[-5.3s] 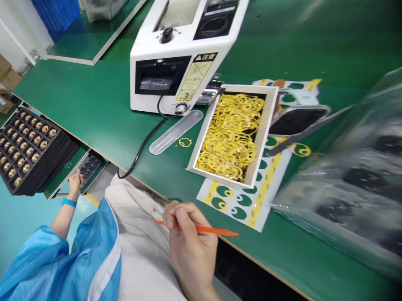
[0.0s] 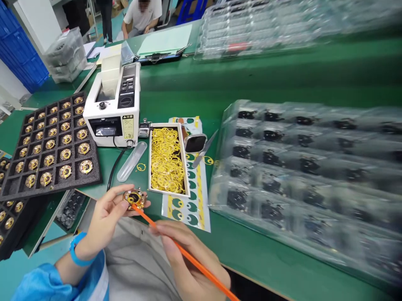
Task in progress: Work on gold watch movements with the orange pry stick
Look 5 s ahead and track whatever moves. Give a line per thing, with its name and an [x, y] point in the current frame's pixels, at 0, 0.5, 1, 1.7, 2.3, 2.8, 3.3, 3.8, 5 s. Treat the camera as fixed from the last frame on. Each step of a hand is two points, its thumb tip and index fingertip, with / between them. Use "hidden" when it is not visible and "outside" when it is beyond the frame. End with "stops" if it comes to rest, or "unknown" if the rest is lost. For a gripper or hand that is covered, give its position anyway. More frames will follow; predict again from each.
orange pry stick: [185, 253] [165, 255] [187, 255] [153, 249] [217, 292] [171, 246] [185, 246] [169, 233] [268, 232]
gold watch case with movement: [135, 199] [133, 201] [135, 204] [134, 205] [133, 212] [145, 216] [142, 208] [142, 216] [137, 207]
left hand: [129, 200]/[133, 186] [128, 199]/[134, 185] [138, 206]/[138, 189] [137, 205]/[139, 191] [153, 217]/[141, 211] [145, 223]/[154, 205] [142, 218]/[151, 198] [143, 223]/[154, 201] [139, 205]/[140, 195]
right hand: [161, 236]/[150, 232] [156, 245]/[137, 239] [164, 236]/[157, 228] [150, 238]/[132, 223] [186, 257]/[163, 247] [156, 217]/[150, 217] [154, 217]/[153, 227] [153, 210]/[148, 217] [254, 208]/[238, 202]

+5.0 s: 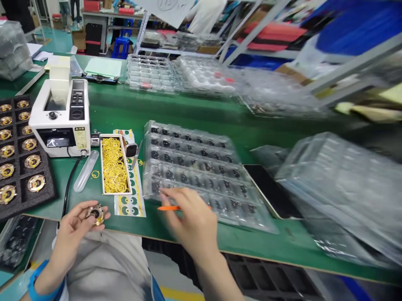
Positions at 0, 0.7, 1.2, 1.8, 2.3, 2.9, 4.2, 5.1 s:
orange pry stick: [172, 208] [218, 160] [153, 238] [149, 253] [142, 215] [138, 214] [127, 215] [124, 209]
gold watch case with movement: [95, 216] [96, 215] [129, 221] [119, 215] [115, 217] [115, 217] [111, 216] [110, 219]
round metal watch case back: hidden hidden [135, 232] [125, 224] [117, 219] [115, 218] [111, 217] [111, 220]
left hand: [98, 214]/[98, 203] [97, 215]/[96, 202] [141, 230]/[134, 240] [120, 220]/[124, 215] [118, 226]/[119, 199] [118, 226]/[118, 201] [117, 215]/[113, 206] [116, 215]/[114, 212]
right hand: [165, 194]/[158, 192] [204, 162]/[211, 166] [140, 230]/[121, 214] [136, 225]/[124, 225] [122, 214]/[124, 225] [119, 212]/[119, 221] [116, 211]/[116, 210] [112, 211]/[115, 219]

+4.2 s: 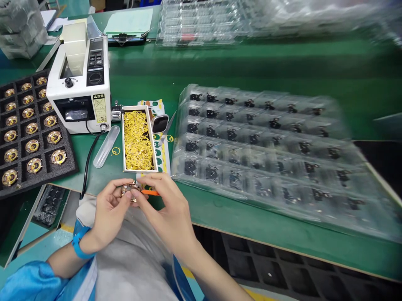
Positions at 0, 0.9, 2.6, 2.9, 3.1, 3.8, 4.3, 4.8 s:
orange pry stick: [150, 192] [146, 186] [178, 249] [177, 243] [176, 239] [168, 224] [166, 223] [164, 221]
gold watch case with movement: [131, 191] [130, 195] [136, 221] [128, 202] [136, 206] [132, 206] stops
round metal watch case back: [131, 192] [131, 195] [136, 222] [128, 204] [136, 206] hidden hidden hidden
left hand: [138, 191]/[133, 182] [137, 191]/[135, 189] [128, 222]/[134, 229] [132, 203]/[139, 203] [141, 204]/[140, 195] [134, 209]/[142, 197] [133, 209]/[140, 197] [133, 208]/[138, 198]
right hand: [136, 188]/[136, 186] [132, 188]/[135, 195] [149, 224]/[138, 228] unknown

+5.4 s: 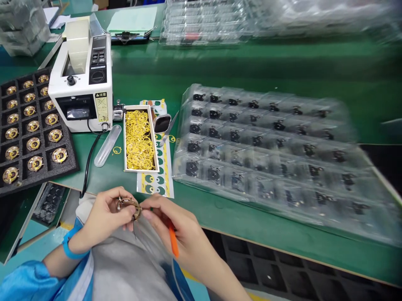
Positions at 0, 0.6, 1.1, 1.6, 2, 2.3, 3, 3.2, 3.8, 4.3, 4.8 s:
orange pry stick: [173, 238] [168, 222] [198, 223] [193, 216] [189, 211] [179, 208] [172, 210] [178, 208] [185, 217] [180, 97] [225, 49]
gold watch case with movement: [129, 208] [129, 203] [155, 193] [158, 203] [160, 211] [154, 211] [149, 212] [151, 209] [156, 230] [162, 111] [147, 51]
round metal watch case back: [129, 209] [129, 204] [153, 191] [154, 201] [154, 209] [151, 209] [147, 211] [150, 208] [156, 226] [165, 114] hidden
left hand: [147, 210]/[134, 208] [138, 202]/[140, 204] [109, 165]/[107, 154] [85, 93]/[85, 101] [144, 179]/[126, 198] [149, 210]/[141, 226] [144, 208]/[137, 222] [127, 192]/[117, 203] [188, 255]/[183, 223] [77, 176]/[87, 178] [59, 160]/[59, 160]
right hand: [144, 209]/[139, 216] [141, 202]/[154, 229] [159, 203]/[156, 214] unknown

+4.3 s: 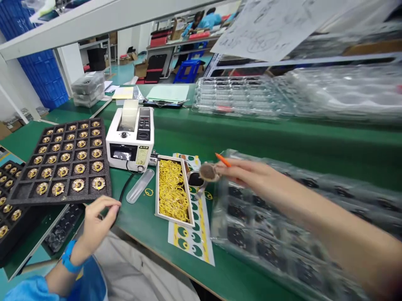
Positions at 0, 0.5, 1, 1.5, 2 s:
orange pry stick: [224, 161] [270, 135] [257, 268] [241, 294] outside
gold watch case with movement: [209, 172] [199, 131] stops
gold watch case with movement: hidden [98, 183] [104, 184] [163, 221] [171, 226]
left hand: [116, 203]/[122, 207] [98, 183]/[96, 183] [102, 182]/[98, 185] [154, 224]/[158, 210] [160, 227]/[166, 214]
right hand: [212, 161]/[213, 179] [245, 132]/[247, 145] [240, 253]/[211, 265] [205, 270]/[193, 262] [198, 286]/[181, 278]

